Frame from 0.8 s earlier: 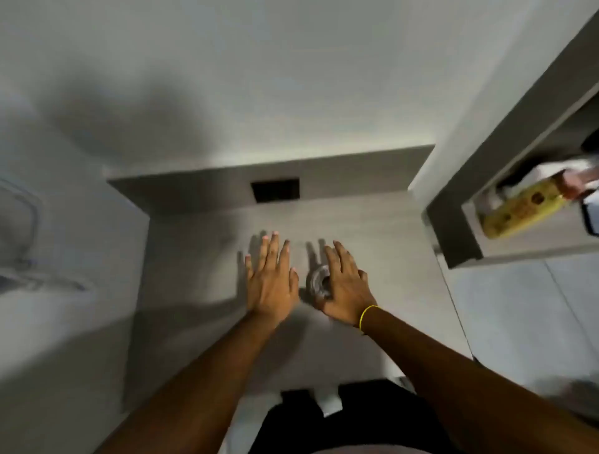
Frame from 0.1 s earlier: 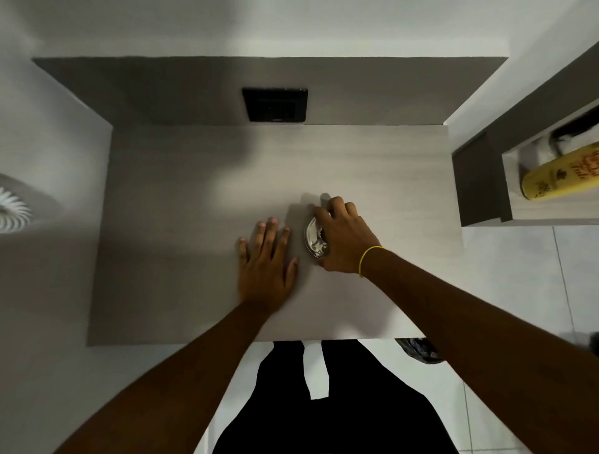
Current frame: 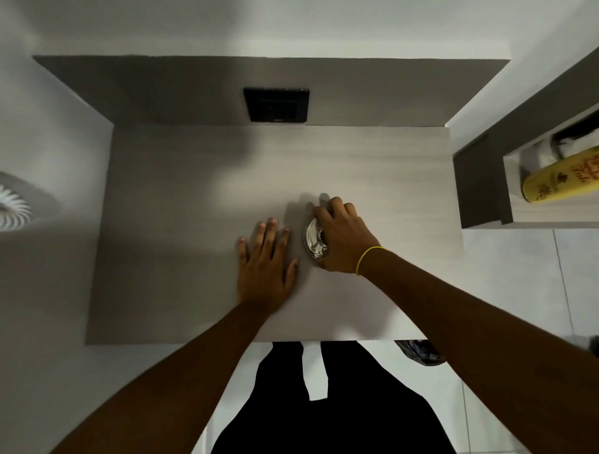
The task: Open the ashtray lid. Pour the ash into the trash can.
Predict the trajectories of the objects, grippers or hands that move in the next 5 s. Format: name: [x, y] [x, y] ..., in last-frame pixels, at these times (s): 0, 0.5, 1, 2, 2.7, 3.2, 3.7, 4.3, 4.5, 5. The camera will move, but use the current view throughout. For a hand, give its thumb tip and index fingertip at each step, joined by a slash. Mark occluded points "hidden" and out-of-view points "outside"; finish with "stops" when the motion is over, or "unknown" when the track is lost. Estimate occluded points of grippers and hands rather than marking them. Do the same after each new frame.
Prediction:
metal ashtray lid with center hole: [327, 239] [322, 240] [377, 221] stops
round metal ashtray bowl: [326, 242] [326, 242] [326, 242] [353, 227] [560, 361] hidden hidden hidden hidden [449, 330]
left hand: [293, 258]/[282, 226] [296, 259]/[282, 227] [294, 260]/[281, 227] [317, 297]/[312, 264] [389, 308]/[411, 285] [399, 307]/[412, 286] [400, 308]/[412, 288] [401, 309]/[412, 289] [390, 310]/[412, 290] [385, 308]/[410, 288]
right hand: [315, 266]/[316, 211] [315, 267]/[307, 214] [361, 242]/[377, 193] [353, 245]/[354, 229] [533, 366]/[549, 366] [460, 335]/[465, 306] [453, 329]/[456, 311] [449, 326]/[447, 307] [450, 323]/[449, 310] [451, 333]/[464, 331]

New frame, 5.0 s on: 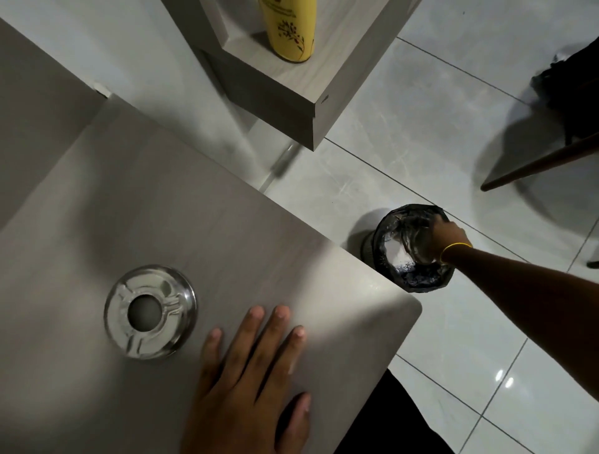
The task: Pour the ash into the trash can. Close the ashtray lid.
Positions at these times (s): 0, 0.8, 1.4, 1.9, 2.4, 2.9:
metal ashtray lid with center hole: [148, 312] [148, 312] [148, 312] [96, 371] [35, 440] [74, 421]
round metal ashtray bowl: [424, 243] [189, 320] [96, 404] stops
left hand: [299, 394]/[295, 331] [199, 422]/[147, 382] outside outside outside outside
right hand: [429, 243]/[438, 224] [191, 326]/[202, 324] [66, 414]/[62, 397] [71, 434]/[90, 335] outside outside

